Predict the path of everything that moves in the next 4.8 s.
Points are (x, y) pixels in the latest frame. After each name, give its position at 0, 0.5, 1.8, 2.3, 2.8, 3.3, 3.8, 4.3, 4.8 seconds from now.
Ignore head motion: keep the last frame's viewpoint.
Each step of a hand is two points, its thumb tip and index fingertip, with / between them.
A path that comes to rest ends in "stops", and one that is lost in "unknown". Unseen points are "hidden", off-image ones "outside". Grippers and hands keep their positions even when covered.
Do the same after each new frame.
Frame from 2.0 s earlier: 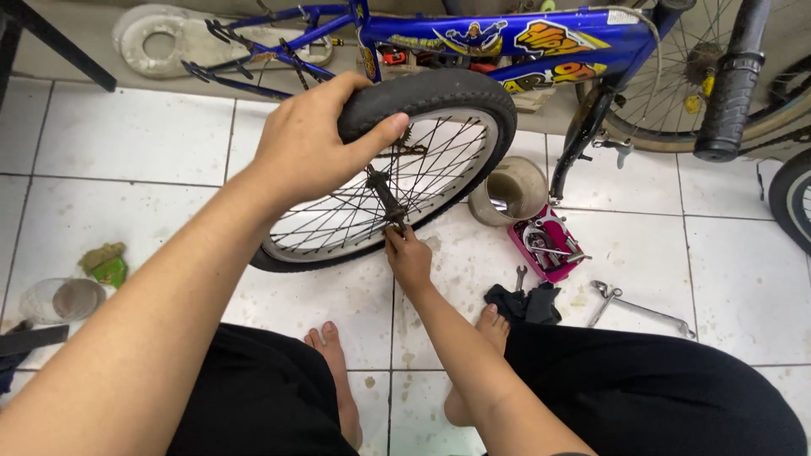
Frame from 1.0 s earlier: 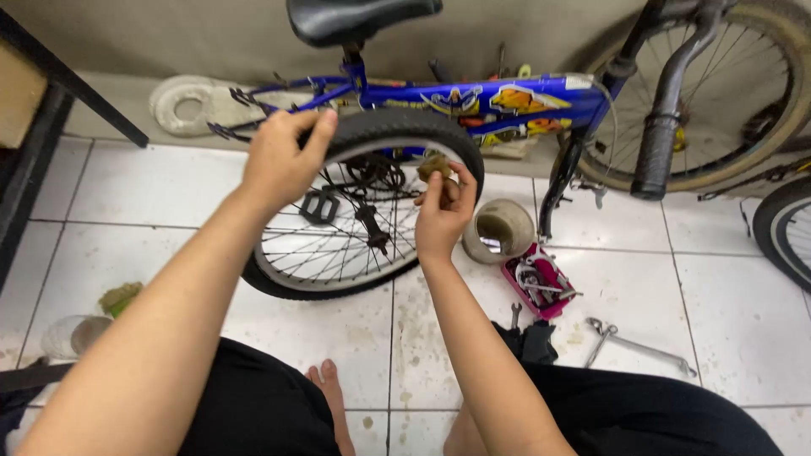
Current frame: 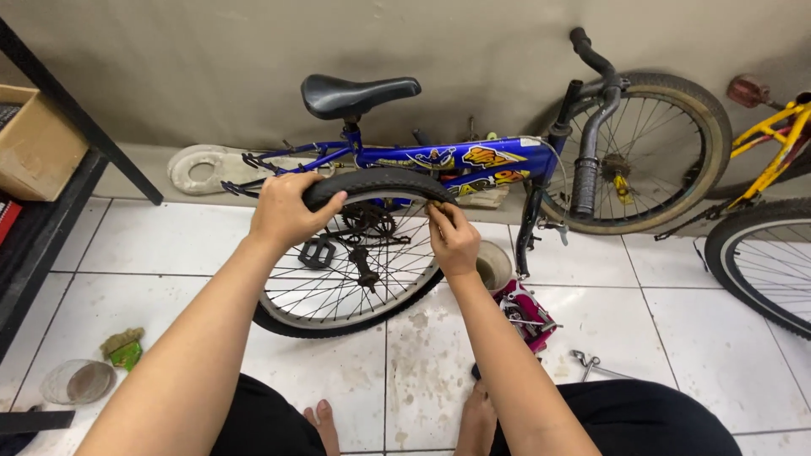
small bicycle wheel with black tire and silver rim: (359, 256) (361, 250) (361, 247) (356, 254) (371, 252) (371, 251) (386, 252) (384, 250) (374, 249)
small yellow-brown scouring pad: (431, 206) (445, 254) (338, 325) (284, 318) (333, 261) (391, 194) (425, 194) (360, 245) (295, 297)
left hand: (344, 196)/(323, 184) (329, 185)/(315, 182) (341, 187)/(330, 183) (353, 182)/(332, 198) (368, 188)/(347, 202) (361, 169)/(342, 181) (368, 168)/(364, 184) (379, 180)/(364, 192) (372, 181)/(353, 196)
right hand: (434, 211)/(429, 206) (440, 261)/(441, 254) (333, 329)/(337, 327) (286, 315)/(283, 320) (284, 279)/(283, 282) (395, 190)/(397, 191) (419, 200)/(423, 197) (347, 224)/(345, 219) (286, 301)/(285, 301)

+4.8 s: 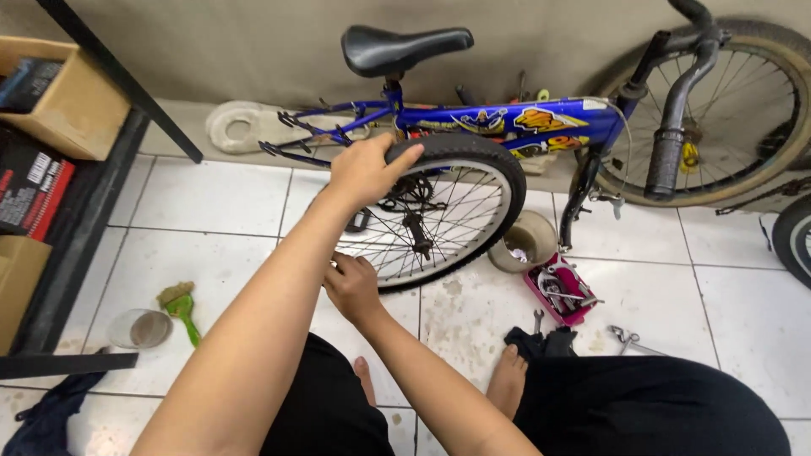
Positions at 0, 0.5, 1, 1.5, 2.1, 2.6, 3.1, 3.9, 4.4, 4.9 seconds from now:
small yellow-brown scouring pad: (332, 263) (334, 279) (396, 290) (395, 279) (396, 276) (386, 279) (386, 281) (408, 274) (414, 275) (422, 273)
left hand: (416, 146)/(393, 162) (410, 151)/(385, 171) (411, 157)/(384, 164) (412, 162)/(384, 165) (413, 168)/(388, 169) (417, 172)/(390, 172) (408, 173)/(389, 176) (419, 178)/(392, 184) stops
right hand: (322, 267)/(322, 267) (339, 288)/(335, 289) (400, 300)/(391, 290) (394, 288)/(394, 276) (397, 288)/(396, 276) (384, 286)/(386, 279) (386, 289)/(382, 280) (409, 280)/(407, 277) (414, 283)/(410, 275) (422, 279)/(421, 279)

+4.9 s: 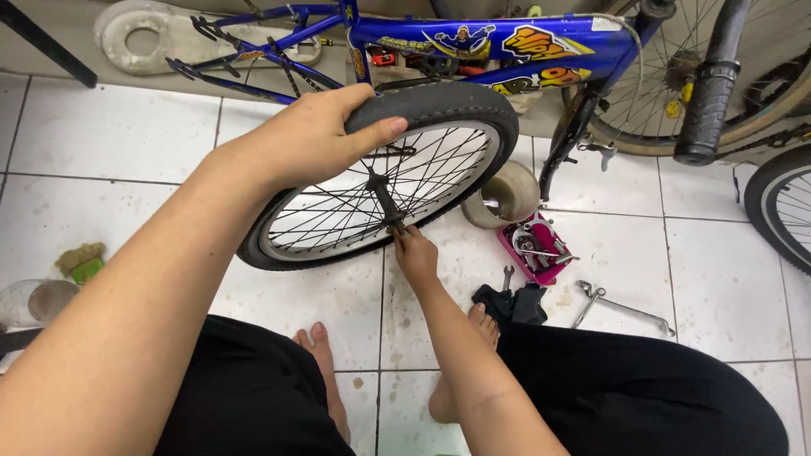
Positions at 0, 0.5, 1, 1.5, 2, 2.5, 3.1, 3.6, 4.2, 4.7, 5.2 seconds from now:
small bicycle wheel with black tire and silver rim: (380, 184) (377, 182) (386, 185) (390, 190) (393, 187) (387, 189) (376, 190) (377, 192) (387, 189) (394, 194) (400, 189)
small yellow-brown scouring pad: (397, 231) (394, 237) (374, 236) (363, 241) (366, 239) (350, 247) (347, 245) (370, 256) (359, 238) (362, 246) (375, 242)
left hand: (397, 126)/(370, 136) (407, 132)/(377, 129) (408, 136)/(378, 137) (412, 138)/(378, 146) (410, 135)/(379, 138) (401, 128)/(370, 146) (390, 136)/(367, 143) (380, 147)/(362, 136) (413, 128)/(371, 123) (411, 136)/(372, 129) (423, 153)/(391, 139)
right hand: (396, 238)/(396, 238) (389, 245)/(387, 235) (373, 242)/(372, 240) (363, 254)/(358, 245) (367, 251)/(363, 247) (347, 271)/(346, 246) (348, 264)/(345, 249) (369, 269)/(364, 254) (361, 264)/(355, 238) (360, 272)/(357, 251) (374, 271)/(371, 244)

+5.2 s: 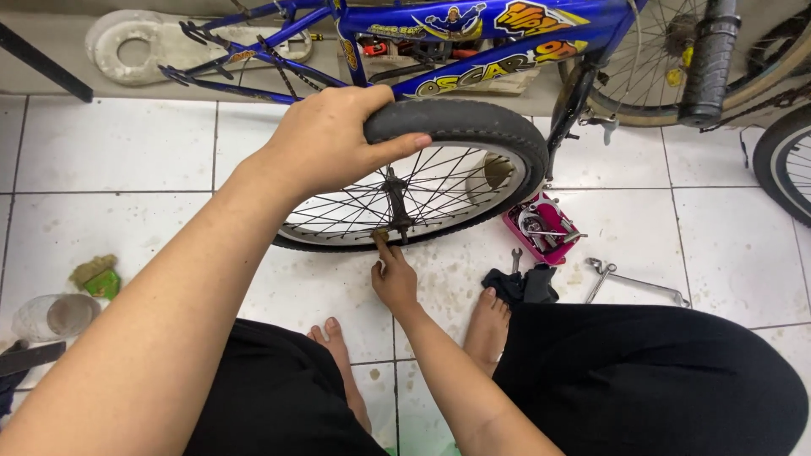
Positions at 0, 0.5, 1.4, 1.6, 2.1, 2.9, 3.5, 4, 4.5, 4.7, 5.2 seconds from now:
small yellow-brown scouring pad: (380, 236) (380, 243) (396, 241) (403, 239) (399, 231) (411, 223) (413, 227) (413, 239) (402, 248) (366, 251) (358, 243)
right hand: (380, 264)/(376, 238) (385, 256)/(380, 251) (399, 251)/(395, 246) (409, 252)/(403, 241) (396, 243)/(392, 233) (412, 240)/(411, 231) (410, 237)/(410, 236) (413, 253)/(405, 235) (398, 253)/(395, 250) (371, 257)/(368, 249) (359, 252)/(355, 244)

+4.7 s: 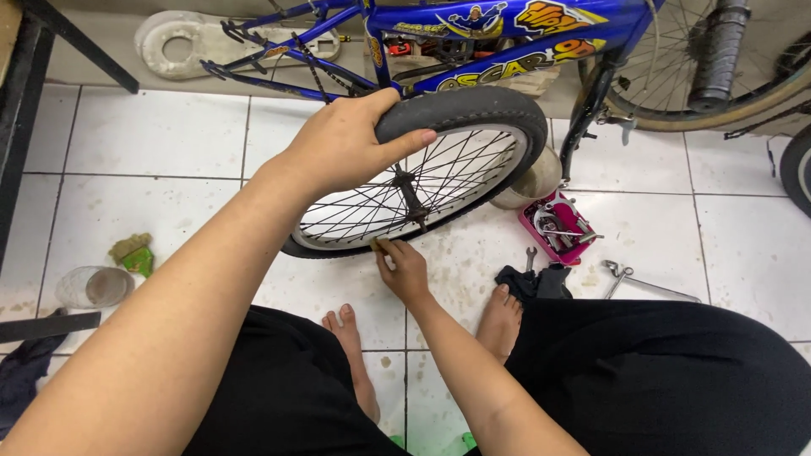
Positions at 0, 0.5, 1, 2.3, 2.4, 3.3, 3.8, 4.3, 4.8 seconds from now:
small yellow-brown scouring pad: (376, 244) (368, 236) (356, 238) (345, 244) (347, 248) (334, 244) (321, 238) stops
left hand: (426, 133)/(395, 134) (431, 135)/(387, 132) (436, 136)/(393, 130) (423, 128)/(381, 124) (417, 125)/(376, 122) (426, 130)/(382, 125) (430, 132)/(386, 128) (428, 135)/(390, 132) (417, 122)/(378, 123)
right hand: (381, 251)/(378, 243) (369, 245)/(366, 237) (354, 248)/(352, 241) (347, 254)/(342, 247) (349, 257)/(343, 248) (339, 255)/(332, 246) (322, 252)/(319, 245) stops

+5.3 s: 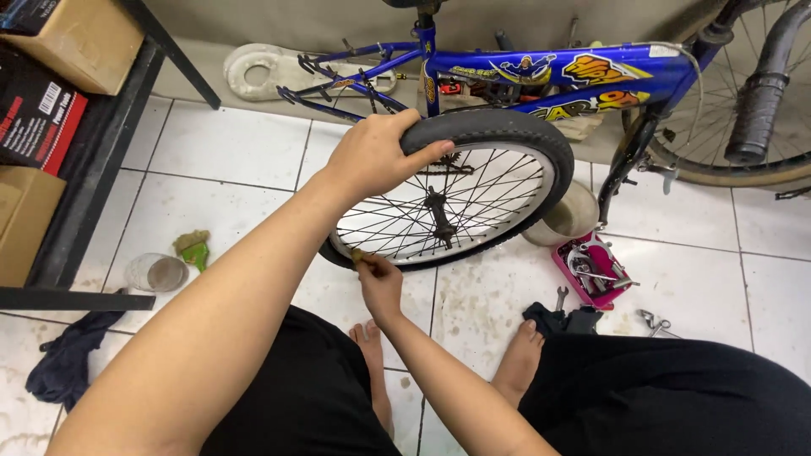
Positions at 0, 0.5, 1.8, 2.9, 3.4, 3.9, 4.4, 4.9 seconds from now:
small bicycle wheel with black tire and silver rim: (440, 199) (447, 200) (457, 196) (448, 202) (428, 197) (421, 200) (431, 203) (437, 205)
small yellow-brown scouring pad: (360, 256) (349, 243) (389, 263) (421, 255) (383, 265) (414, 254) (421, 259) (469, 237)
left hand: (450, 144)/(416, 146) (471, 152)/(435, 149) (462, 145)/(424, 141) (479, 151)/(451, 131) (474, 140)/(459, 107) (471, 143)/(460, 124) (471, 150)/(464, 131) (451, 132)/(449, 114)
right hand: (355, 262)/(358, 257) (348, 248)/(348, 243) (390, 270)/(392, 262) (415, 263)/(415, 259) (380, 274)/(377, 267) (415, 264)/(409, 256) (425, 267)/(421, 262) (471, 236)/(469, 237)

